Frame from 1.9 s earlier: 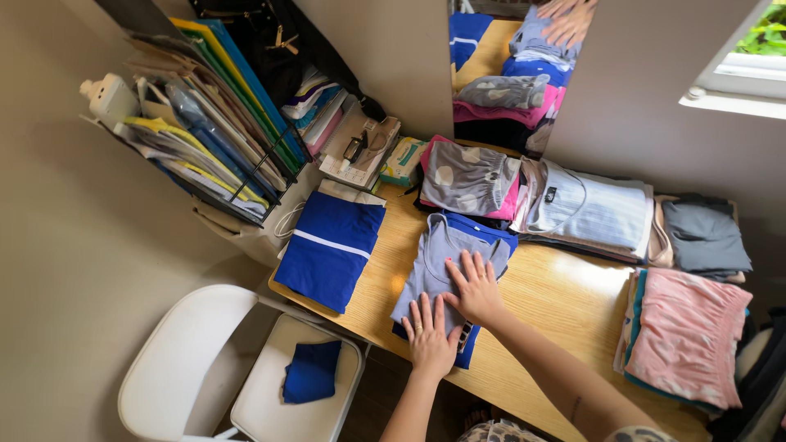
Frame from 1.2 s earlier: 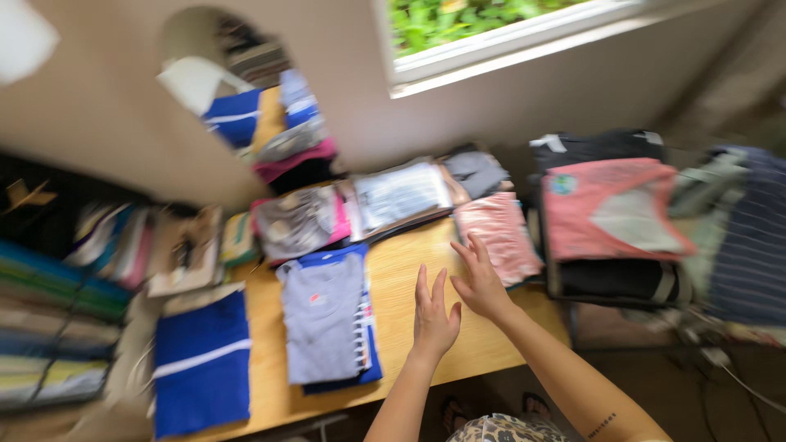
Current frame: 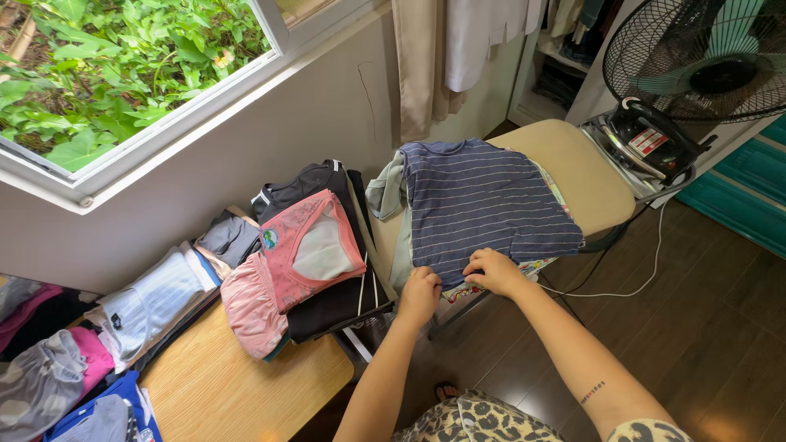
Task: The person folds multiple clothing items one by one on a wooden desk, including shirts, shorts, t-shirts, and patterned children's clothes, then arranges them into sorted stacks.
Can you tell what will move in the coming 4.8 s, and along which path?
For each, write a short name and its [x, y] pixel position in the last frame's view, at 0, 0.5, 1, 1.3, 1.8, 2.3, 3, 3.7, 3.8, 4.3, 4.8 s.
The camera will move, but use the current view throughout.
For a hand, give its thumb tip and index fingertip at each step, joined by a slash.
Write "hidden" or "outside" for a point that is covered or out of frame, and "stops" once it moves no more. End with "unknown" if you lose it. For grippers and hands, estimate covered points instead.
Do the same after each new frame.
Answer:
blue pinstriped tank top: [481, 206] [481, 228] [402, 324] [358, 407] outside outside outside outside outside outside outside
left hand: [438, 286]/[439, 283] [448, 266]/[433, 247] [379, 329]/[367, 314] [273, 387]/[283, 369] outside outside outside outside/[284, 436] [285, 441]/[278, 431] outside outside
right hand: [468, 281]/[466, 273] [448, 246]/[440, 242] [413, 272]/[410, 269] [365, 358]/[354, 334] [308, 404]/[298, 396] outside outside outside outside/[188, 433] [254, 358]/[234, 356] outside

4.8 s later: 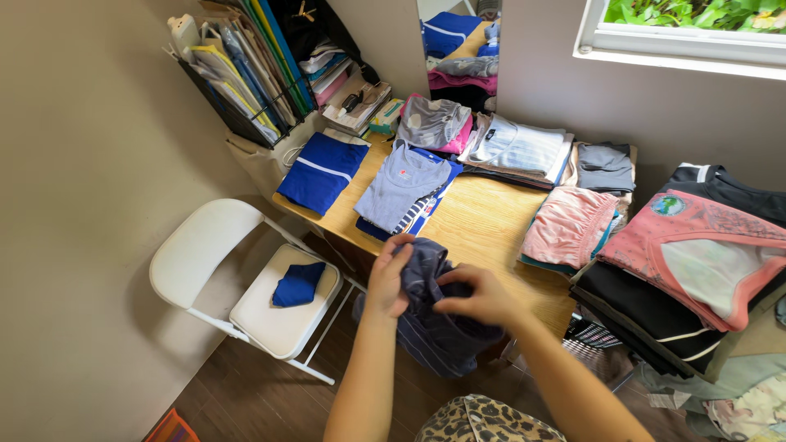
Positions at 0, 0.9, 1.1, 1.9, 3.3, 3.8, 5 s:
blue pinstriped tank top: [432, 313] [446, 316] [445, 296] [469, 239] [458, 233] [394, 283] [319, 349]
left hand: [409, 246]/[411, 236] [425, 271]/[427, 267] [386, 263]/[388, 243] [414, 200]/[402, 180] [383, 236]/[381, 229] [296, 288]/[289, 285] [226, 349]/[227, 338]
right hand: [442, 302]/[442, 285] [470, 254]/[460, 247] [526, 248]/[517, 223] [511, 185]/[519, 162] [529, 210]/[539, 213] [492, 234]/[496, 230] [418, 281]/[415, 282]

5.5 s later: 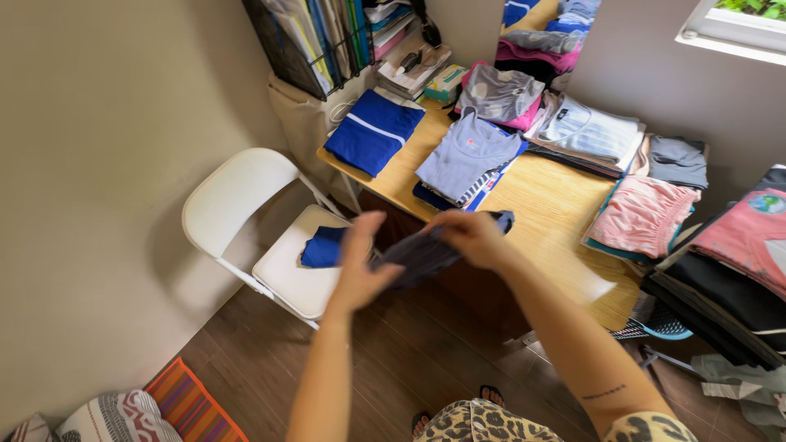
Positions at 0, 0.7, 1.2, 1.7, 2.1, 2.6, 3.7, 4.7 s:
blue pinstriped tank top: [424, 253] [458, 270] [483, 283] [522, 230] [504, 203] [468, 188] [487, 176] [500, 167]
left hand: [392, 268]/[377, 222] [428, 215]/[435, 212] [430, 216]/[434, 210] [457, 191]/[455, 203] [457, 151]/[455, 130] [468, 194]/[470, 187] [469, 216]/[477, 208] [509, 207]/[519, 198]
right hand: [440, 235]/[429, 230] [534, 247]/[537, 234] [561, 250]/[552, 258] [608, 220]/[617, 187] [600, 183]/[614, 158] [510, 225]/[505, 217] [558, 227]/[561, 225] [562, 217]/[572, 180]

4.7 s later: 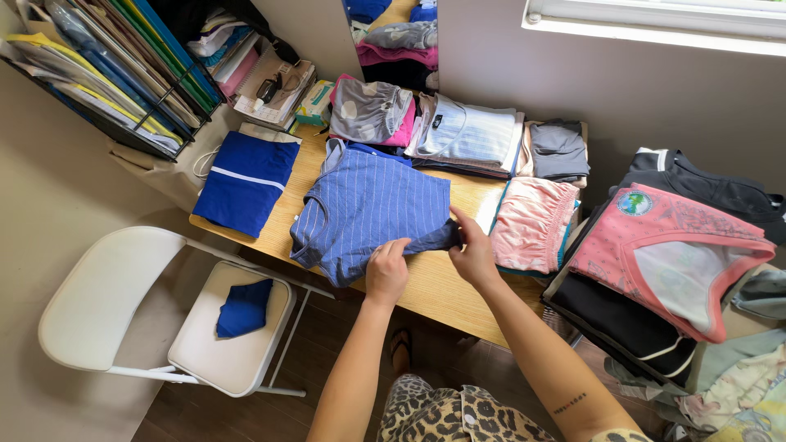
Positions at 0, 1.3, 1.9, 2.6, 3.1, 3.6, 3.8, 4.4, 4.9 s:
blue pinstriped tank top: [375, 211] [378, 238] [391, 240] [354, 101] [375, 213] [375, 207] [376, 223] stops
left hand: [397, 252]/[406, 239] [300, 202]/[296, 195] [309, 213]/[314, 215] [208, 80]/[216, 60] [271, 235]/[280, 227] [260, 243]/[267, 236] [274, 262]/[286, 251] [341, 230]/[334, 222] [346, 220]/[340, 218]
right hand: [456, 248]/[453, 208] [427, 217]/[446, 210] [439, 212]/[450, 204] [489, 103]/[491, 83] [463, 245]/[457, 238] [463, 233]/[460, 216] [456, 258]/[448, 232] [450, 263]/[443, 232] [442, 267]/[447, 230]

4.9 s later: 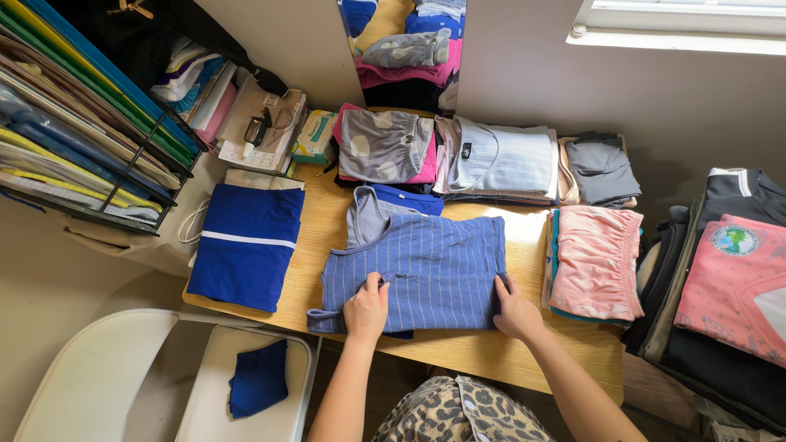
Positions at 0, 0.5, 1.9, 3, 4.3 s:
blue pinstriped tank top: [420, 273] [416, 276] [409, 295] [422, 282] [483, 301]
left hand: [387, 283]/[378, 280] [384, 244]/[375, 227] [309, 291]/[314, 275] [432, 293]/[428, 259] [480, 281]/[500, 267]
right hand: [498, 316]/[495, 272] [470, 234]/[464, 215] [486, 271]/[467, 252] [505, 258]/[513, 231] [534, 301]/[521, 257]

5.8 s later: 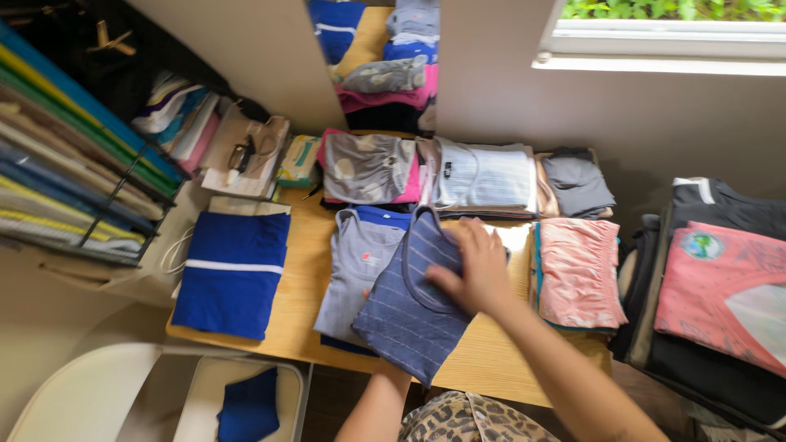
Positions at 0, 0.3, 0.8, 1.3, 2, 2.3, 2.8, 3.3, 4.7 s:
blue pinstriped tank top: [415, 295] [364, 282] [357, 278] [366, 268] [322, 272] [310, 271] [340, 258] [340, 258] hidden
stack of folded gray and blue shirts: [359, 270] [359, 270] [359, 270] [354, 274] [321, 278] [316, 277] [354, 266] stops
left hand: [379, 297]/[416, 275] [300, 308]/[325, 271] [338, 315]/[330, 320] [343, 312]/[331, 309] [303, 316]/[291, 314] [284, 307]/[249, 312] [459, 261]/[451, 246] outside outside
right hand: [431, 271]/[449, 229] [394, 238]/[405, 233] [373, 248]/[388, 231] [432, 242]/[442, 235] [362, 250]/[364, 249] [358, 249]/[372, 243] [482, 236]/[474, 229] outside outside

